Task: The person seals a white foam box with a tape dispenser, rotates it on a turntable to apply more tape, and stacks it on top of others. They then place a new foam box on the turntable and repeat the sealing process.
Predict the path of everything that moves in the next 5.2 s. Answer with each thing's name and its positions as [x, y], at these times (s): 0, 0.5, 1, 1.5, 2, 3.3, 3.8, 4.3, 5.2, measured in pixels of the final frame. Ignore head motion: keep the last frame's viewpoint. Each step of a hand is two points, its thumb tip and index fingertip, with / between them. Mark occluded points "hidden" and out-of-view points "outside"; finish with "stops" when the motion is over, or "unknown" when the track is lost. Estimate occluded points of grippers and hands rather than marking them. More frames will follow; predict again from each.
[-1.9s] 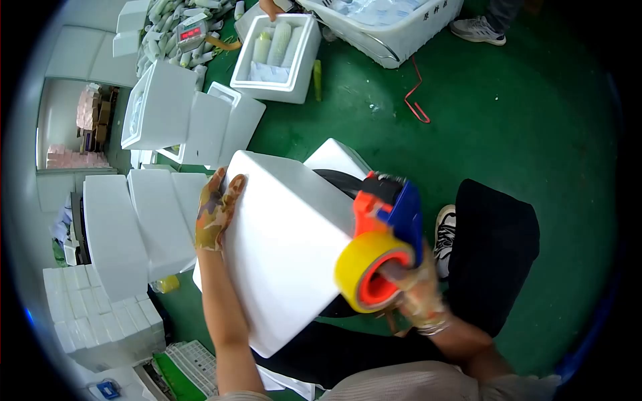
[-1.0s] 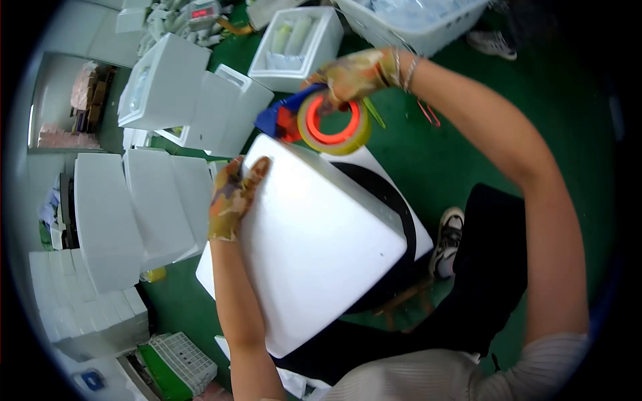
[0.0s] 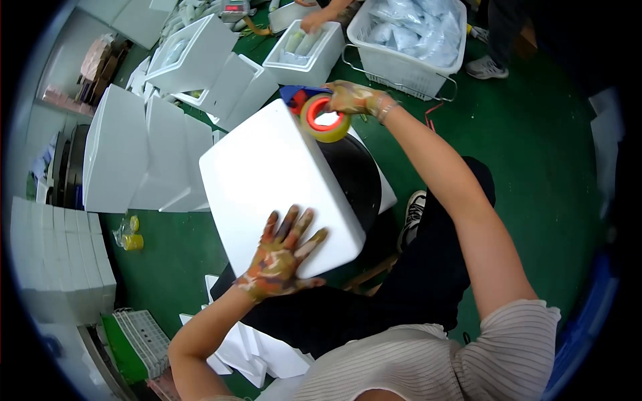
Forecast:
white foam box: [281, 190] [300, 216] [324, 210] [323, 191] [336, 184] [305, 170] [273, 186] [237, 212] [257, 168]
blue and orange tape dispenser: [316, 110] [423, 184] [460, 221] [443, 177] [437, 261] [381, 119] [348, 116] [339, 92] [424, 142]
black round turntable: [351, 180] [343, 159] [381, 197] [386, 212] [388, 209] hidden hidden [341, 232] [354, 211]
left hand: [322, 282]/[326, 231] [359, 244]/[339, 193] [386, 142]/[372, 106] [308, 88]/[292, 74] [372, 155]/[360, 120] [300, 268]/[285, 255] [237, 259]/[234, 250] [302, 241]/[264, 157] [173, 128]/[172, 128]
right hand: [330, 113]/[324, 101] [441, 175]/[417, 168] [483, 217]/[464, 195] [467, 177]/[457, 160] [459, 263]/[446, 238] [397, 131]/[384, 91] [365, 117]/[339, 90] [330, 106]/[337, 104] [438, 135]/[420, 119]

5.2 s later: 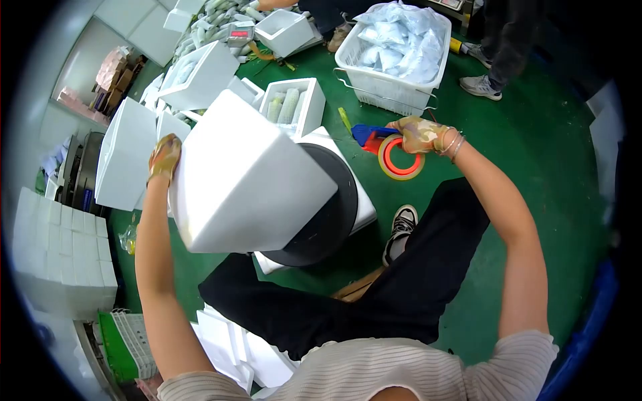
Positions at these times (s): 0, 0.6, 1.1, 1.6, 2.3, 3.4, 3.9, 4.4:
white foam box: [246, 175] [248, 177] [252, 173] [264, 177] [266, 182] [275, 191] [277, 182] [280, 188]
blue and orange tape dispenser: [389, 150] [299, 276] [234, 154] [262, 124] [290, 125] [424, 183] [347, 258] [411, 123]
black round turntable: [321, 211] [318, 207] [287, 219] [287, 219] [320, 170] [326, 253] [301, 203] [301, 203]
left hand: [177, 137]/[178, 138] [179, 178]/[178, 186] [184, 247]/[180, 226] [163, 220]/[175, 199] [312, 229]/[335, 201] [202, 174]/[197, 168] [197, 176]/[197, 177] [243, 253]/[241, 237]
right hand: [402, 143]/[386, 130] [316, 275]/[312, 260] [266, 170]/[245, 114] [280, 121]/[261, 102] [301, 115]/[286, 105] [428, 166]/[422, 162] [350, 249]/[345, 244] [392, 129]/[390, 121]

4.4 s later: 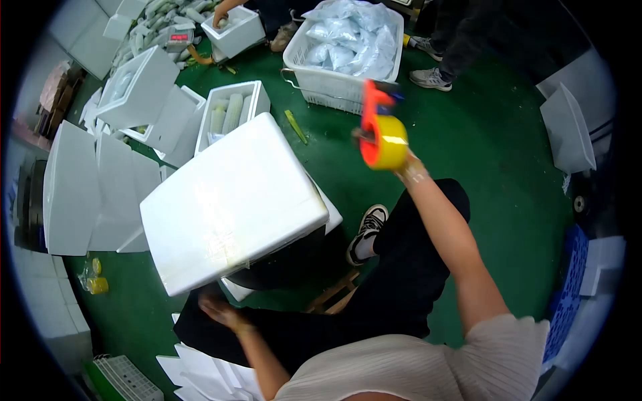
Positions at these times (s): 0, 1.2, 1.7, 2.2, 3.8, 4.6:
white foam box: [236, 206] [487, 155] [499, 213] stops
blue and orange tape dispenser: [381, 127] [544, 189] [545, 199] [263, 97] [356, 167] [314, 186]
white foam box: [232, 113] [232, 113] [231, 117] [232, 119] [250, 213] [234, 220]
white foam lid: hidden hidden hidden hidden [150, 364] [222, 208]
left hand: [218, 291]/[209, 273] [455, 138]/[441, 142] [255, 119]/[246, 118] [203, 132]/[203, 137] [169, 388]/[165, 393] [153, 197]/[140, 185]
right hand: [362, 135]/[357, 126] [537, 192]/[530, 184] [544, 199]/[536, 192] [262, 103]/[256, 106] [357, 194]/[351, 178] [311, 204]/[309, 194]

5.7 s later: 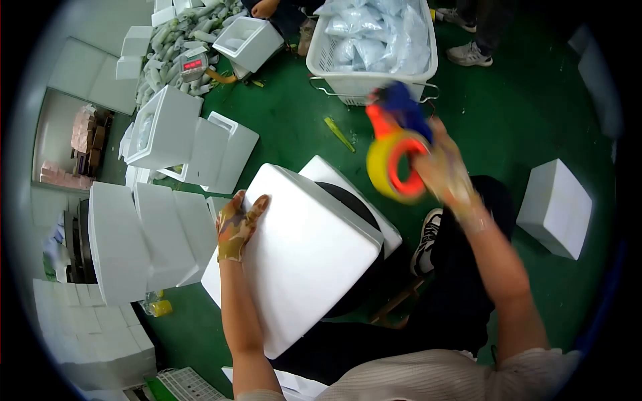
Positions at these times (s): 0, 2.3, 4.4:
blue and orange tape dispenser: [397, 142] [315, 184] [325, 256]
white foam lid: [289, 258] [284, 284] [283, 268]
black round turntable: [353, 216] [360, 252] hidden
left hand: [264, 198]/[239, 194] [347, 356]/[342, 308] [195, 234]/[179, 228]
right hand: [409, 158]/[410, 152] [334, 169]/[318, 151] [345, 249]/[311, 230]

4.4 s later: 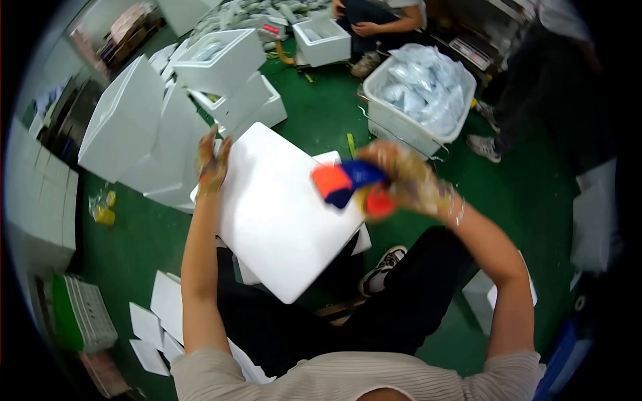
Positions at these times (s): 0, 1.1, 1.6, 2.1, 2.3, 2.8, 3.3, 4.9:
blue and orange tape dispenser: [353, 186] [355, 195] [351, 176] [354, 189] [378, 176] [353, 190] [384, 180] [339, 137]
white foam box: [281, 216] [284, 211] [286, 207] [281, 205] [286, 206] [285, 205] [280, 214] [318, 156]
white foam lid: [279, 211] [283, 206] [285, 204] [280, 202] [285, 202] [284, 202] [272, 144] [288, 124]
left hand: [227, 140]/[214, 129] [259, 280]/[261, 274] [267, 282]/[261, 270] [255, 272]/[254, 263] [256, 274]/[254, 264] [248, 272]/[250, 261] [193, 252]/[187, 240] [376, 232]/[405, 174]
right hand: [367, 190]/[358, 162] [365, 202]/[359, 172] [370, 184]/[358, 150] [359, 203]/[360, 168] [386, 189]/[388, 150] [358, 196]/[357, 168] [386, 168]/[374, 151] [343, 137]/[340, 136]

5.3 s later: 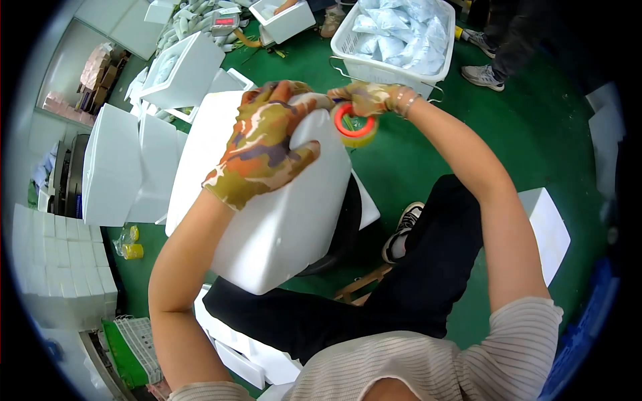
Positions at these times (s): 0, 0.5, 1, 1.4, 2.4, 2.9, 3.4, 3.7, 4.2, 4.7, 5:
blue and orange tape dispenser: [351, 120] [397, 148] [426, 204] [388, 327] [393, 306] [300, 304] [271, 221] [293, 151] [297, 131] [304, 152] [407, 173]
white foam box: [271, 200] [247, 178] [235, 209] [234, 215] [201, 284] [229, 218] [242, 198] [225, 256] [244, 219] [244, 207] [286, 204]
white foam lid: [188, 165] [177, 188] [163, 217] [163, 230] [253, 281] [281, 206] [297, 181] [277, 243] [272, 182] [260, 164] [276, 148]
black round turntable: [341, 226] [323, 216] [320, 214] [326, 225] [326, 225] [326, 225] [326, 225] [327, 205] [330, 178] [342, 183] [359, 213]
left hand: [306, 144]/[322, 105] [185, 107]/[180, 110] [154, 160]/[152, 177] [147, 194]/[144, 208] [127, 300]/[129, 295] [228, 290]/[221, 281] [203, 247]/[210, 240] [159, 227]/[174, 230] [204, 195]/[189, 191] [335, 253]/[341, 206] [344, 176]/[342, 140]
right hand: [353, 111]/[329, 101] [409, 136]/[391, 123] [446, 190]/[429, 178] [410, 316]/[407, 312] [409, 312]/[407, 291] [338, 304]/[310, 311] [283, 226]/[279, 204] [313, 156]/[296, 124] [301, 129]/[299, 120] [311, 137]/[300, 136] [425, 164]/[402, 154]

